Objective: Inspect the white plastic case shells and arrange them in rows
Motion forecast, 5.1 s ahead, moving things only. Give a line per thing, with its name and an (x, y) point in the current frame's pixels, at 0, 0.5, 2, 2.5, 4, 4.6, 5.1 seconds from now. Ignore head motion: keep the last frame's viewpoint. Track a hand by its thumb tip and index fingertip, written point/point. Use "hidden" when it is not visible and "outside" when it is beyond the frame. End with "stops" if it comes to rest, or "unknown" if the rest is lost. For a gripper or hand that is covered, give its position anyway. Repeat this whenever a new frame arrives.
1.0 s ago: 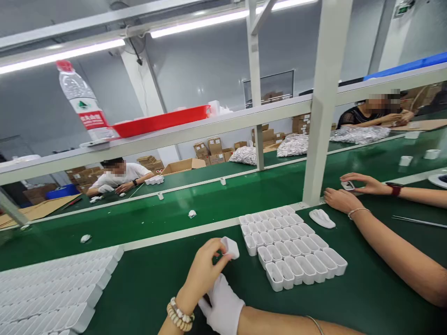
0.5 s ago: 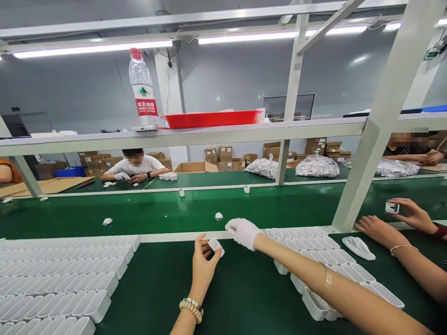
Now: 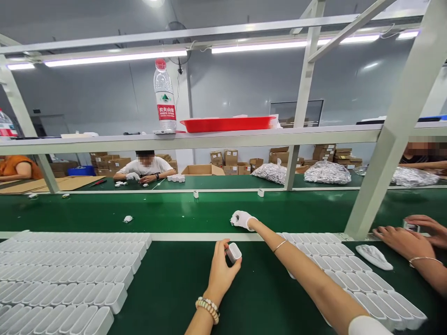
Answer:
white plastic case shell: (233, 252) (259, 261) (267, 265) (272, 267) (250, 246) (271, 219) (293, 223)
small white circuit insert: (234, 220) (268, 257) (269, 268) (274, 268) hidden hidden hidden
left hand: (236, 260)/(233, 245) (253, 270)/(255, 254) (262, 276)/(262, 262) (265, 280)/(265, 264) (237, 248)/(228, 241) (262, 219)/(257, 216) (297, 274)/(295, 273)
right hand: (226, 218)/(227, 215) (270, 275)/(260, 256) (270, 278)/(275, 283) (269, 282)/(274, 282) (248, 306)/(257, 319) (407, 211)/(387, 206) (263, 310)/(255, 299)

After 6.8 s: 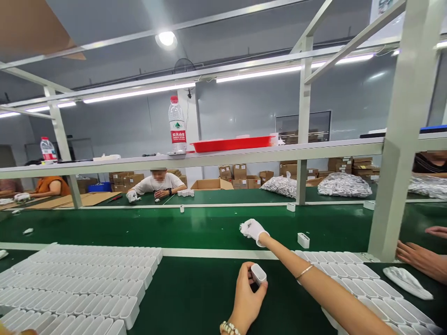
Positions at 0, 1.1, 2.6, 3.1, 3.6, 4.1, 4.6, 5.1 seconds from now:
white plastic case shell: (258, 274) (271, 274) (278, 284) (286, 291) (277, 281) (282, 288) stops
small white circuit insert: (244, 228) (295, 267) (295, 276) (303, 282) (300, 274) hidden hidden hidden
left hand: (264, 286)/(259, 269) (274, 286)/(270, 262) (286, 298)/(278, 274) (289, 304)/(283, 278) (277, 292)/(273, 269) (279, 296)/(289, 280) (285, 299)/(280, 274) (289, 301)/(281, 276)
right hand: (237, 225)/(239, 225) (284, 288)/(278, 275) (285, 281)/(267, 248) (285, 288)/(261, 249) (290, 295)/(262, 255) (284, 300)/(259, 271) (288, 299)/(262, 264) (279, 292)/(264, 275)

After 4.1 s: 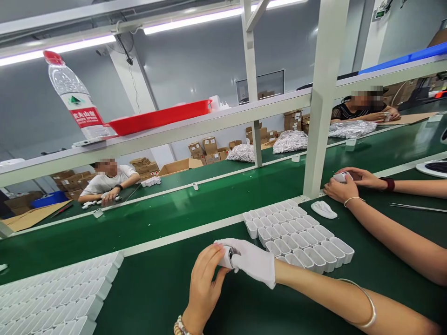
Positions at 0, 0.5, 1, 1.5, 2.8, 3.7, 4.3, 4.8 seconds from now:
white plastic case shell: (226, 257) (224, 256) (226, 257) (226, 276) (225, 281) (229, 283) (230, 288) (229, 288)
left hand: (223, 265)/(227, 251) (227, 267)/(222, 247) (228, 270)/(224, 247) (216, 272)/(229, 263) (222, 269)/(236, 276) (232, 274)/(241, 287) (229, 280)/(241, 290) (228, 278)/(240, 287)
right hand: (229, 266)/(209, 247) (228, 267)/(211, 240) (221, 264)/(213, 249) (225, 267)/(219, 261) (227, 271)/(229, 272) (238, 276)/(230, 280) (240, 295)/(231, 291) (238, 290)/(230, 292)

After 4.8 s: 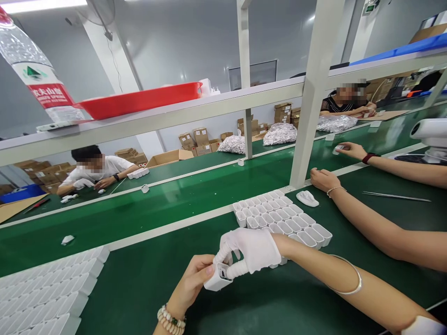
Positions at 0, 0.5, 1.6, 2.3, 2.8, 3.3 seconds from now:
white plastic case shell: (218, 277) (219, 278) (221, 279) (190, 237) (216, 197) (224, 193)
left hand: (217, 268)/(229, 275) (215, 270)/(227, 274) (223, 271)/(228, 283) (187, 245)/(191, 234) (217, 194)/(216, 193) (248, 245)/(241, 222)
right hand: (227, 278)/(218, 280) (227, 275)/(217, 276) (229, 275)/(223, 281) (206, 282)/(202, 282) (302, 164)/(302, 173) (205, 289)/(200, 281)

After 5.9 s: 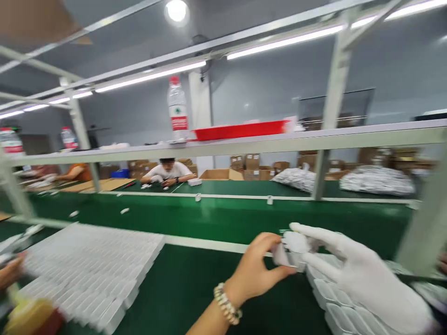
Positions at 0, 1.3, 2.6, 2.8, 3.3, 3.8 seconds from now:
white plastic case shell: (285, 255) (294, 251) (323, 267) (304, 255) (264, 230) (290, 259)
small white circuit insert: (296, 242) (358, 243) (345, 264) (338, 252) (325, 255) (313, 257)
left hand: (304, 279)/(292, 246) (269, 260)/(284, 244) (304, 287)/(306, 256) (292, 270)/(280, 243) (249, 217)/(263, 223) (277, 276)/(272, 241)
right hand: (305, 252)/(295, 231) (319, 269)/(305, 245) (300, 272)/(270, 226) (310, 243)/(280, 220) (298, 243)/(277, 232) (292, 254)/(277, 249)

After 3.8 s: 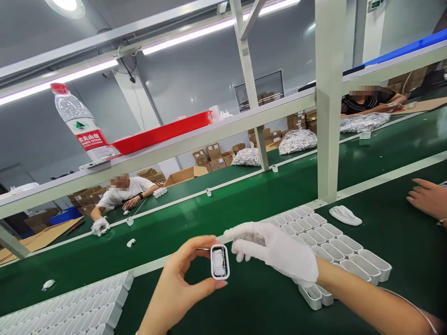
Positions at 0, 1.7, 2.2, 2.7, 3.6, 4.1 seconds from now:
white plastic case shell: (219, 262) (229, 219) (248, 210) stops
pair of white case shells: hidden hidden (264, 227) (236, 236) (202, 277) (217, 279)
left hand: (222, 276)/(214, 241) (228, 218)/(225, 218) (259, 243)/(262, 227) (238, 247)/(238, 238) (215, 285)/(204, 264) (218, 288)/(212, 266)

